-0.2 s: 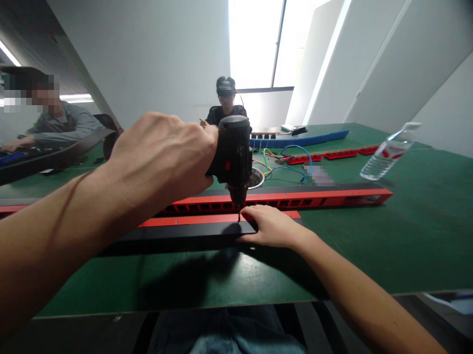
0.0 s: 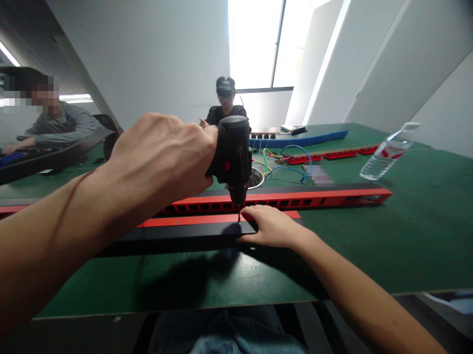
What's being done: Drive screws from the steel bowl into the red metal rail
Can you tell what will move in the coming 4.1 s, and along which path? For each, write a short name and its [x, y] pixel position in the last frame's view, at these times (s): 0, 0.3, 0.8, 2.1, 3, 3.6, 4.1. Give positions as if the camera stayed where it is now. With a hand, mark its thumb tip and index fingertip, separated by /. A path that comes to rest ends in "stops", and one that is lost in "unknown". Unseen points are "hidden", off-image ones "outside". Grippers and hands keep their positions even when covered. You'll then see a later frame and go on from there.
black cordless drill: [231, 157] [231, 157] hidden [178, 197] [177, 198] [180, 199] [184, 201]
long red and black metal rail: [185, 232] [185, 232] [183, 232] [202, 228] stops
left hand: [214, 163]/[210, 154] [208, 158]/[201, 151] unknown
right hand: [240, 241]/[241, 221] [240, 241]/[241, 221] [245, 244]/[247, 225] [252, 168]/[252, 177] unknown

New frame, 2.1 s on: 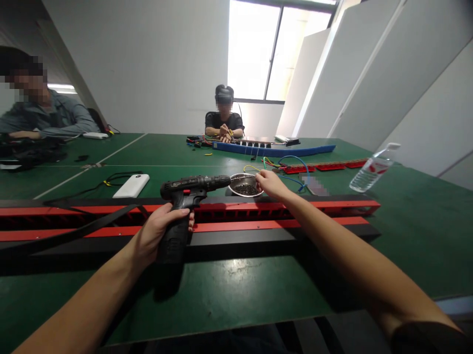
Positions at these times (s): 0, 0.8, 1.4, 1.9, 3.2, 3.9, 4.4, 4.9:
black cordless drill: [183, 205] [182, 206] [185, 207] [189, 208] [186, 209] [182, 192] [207, 182] hidden
left hand: [193, 213]/[190, 210] [192, 213]/[189, 210] [194, 214]/[192, 213] [195, 217]/[194, 215] [197, 217]/[194, 216] [184, 211]/[185, 200] [203, 202]/[211, 179] unknown

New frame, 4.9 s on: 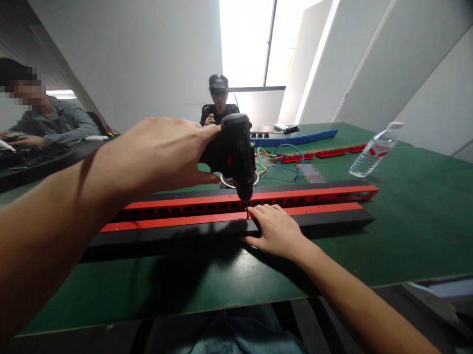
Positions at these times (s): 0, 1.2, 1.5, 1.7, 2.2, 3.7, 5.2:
black cordless drill: hidden [233, 153] [208, 169] [202, 185] [189, 206] [171, 197] [179, 199]
long red and black metal rail: [200, 231] [199, 231] [201, 234] [207, 233] [215, 227] stops
right hand: [242, 239]/[246, 213] [242, 241]/[249, 216] [250, 245]/[256, 220] [268, 245]/[271, 218] [289, 215]/[292, 210] [238, 179]/[239, 182] [253, 177]/[256, 191]

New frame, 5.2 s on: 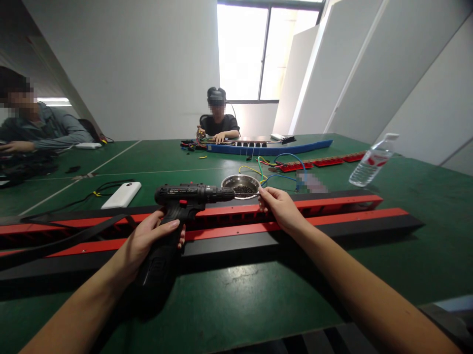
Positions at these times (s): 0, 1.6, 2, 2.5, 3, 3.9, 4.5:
black cordless drill: [177, 212] [192, 176] [223, 164] [224, 164] [231, 167] [200, 193] [190, 222]
long red and black metal rail: [218, 242] [216, 242] [215, 240] [215, 241] [214, 242] [223, 240] [233, 243]
left hand: [183, 221]/[179, 219] [182, 193]/[191, 176] [206, 178]/[202, 157] [207, 179]/[204, 158] [211, 173]/[207, 159] [196, 223]/[204, 201] [198, 233]/[195, 237]
right hand: [258, 188]/[261, 202] [235, 253]/[236, 225] [231, 256]/[237, 228] [232, 255]/[238, 229] [231, 256]/[238, 229] [260, 255]/[256, 224] [295, 226]/[288, 221]

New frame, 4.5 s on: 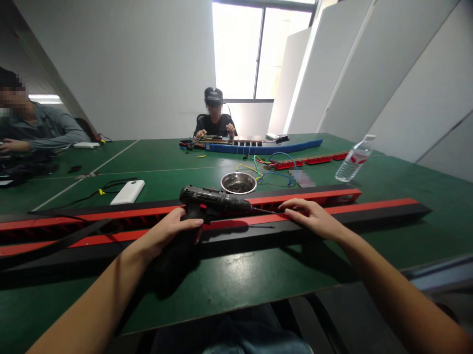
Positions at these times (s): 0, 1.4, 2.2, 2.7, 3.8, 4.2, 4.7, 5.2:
black cordless drill: [197, 212] [180, 205] [181, 203] [182, 205] [185, 206] stops
left hand: [204, 221]/[200, 225] [194, 209]/[192, 212] [193, 209]/[191, 212] [195, 210]/[193, 214] [196, 213]/[196, 221] stops
right hand: [285, 214]/[280, 211] [240, 192]/[238, 188] [241, 184]/[245, 189] [246, 186]/[248, 191] [256, 181]/[257, 188] stops

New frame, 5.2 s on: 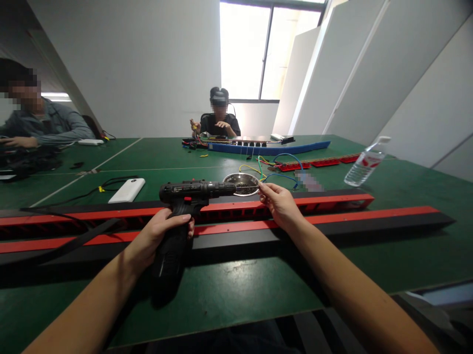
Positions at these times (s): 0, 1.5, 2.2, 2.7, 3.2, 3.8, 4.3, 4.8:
black cordless drill: [183, 209] hidden [216, 164] [178, 184] [179, 214] [178, 211] [174, 207] [173, 207]
right hand: [260, 184]/[259, 189] [225, 255]/[228, 222] [225, 254]/[231, 227] [239, 254]/[240, 226] [299, 247]/[288, 220] [254, 182]/[260, 198] unknown

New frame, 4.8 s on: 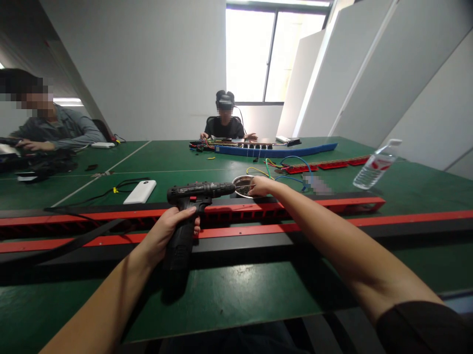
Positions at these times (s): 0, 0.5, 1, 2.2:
right hand: [246, 194]/[249, 192] [251, 184]/[254, 186] [260, 188]/[260, 191] [261, 187]/[261, 195]

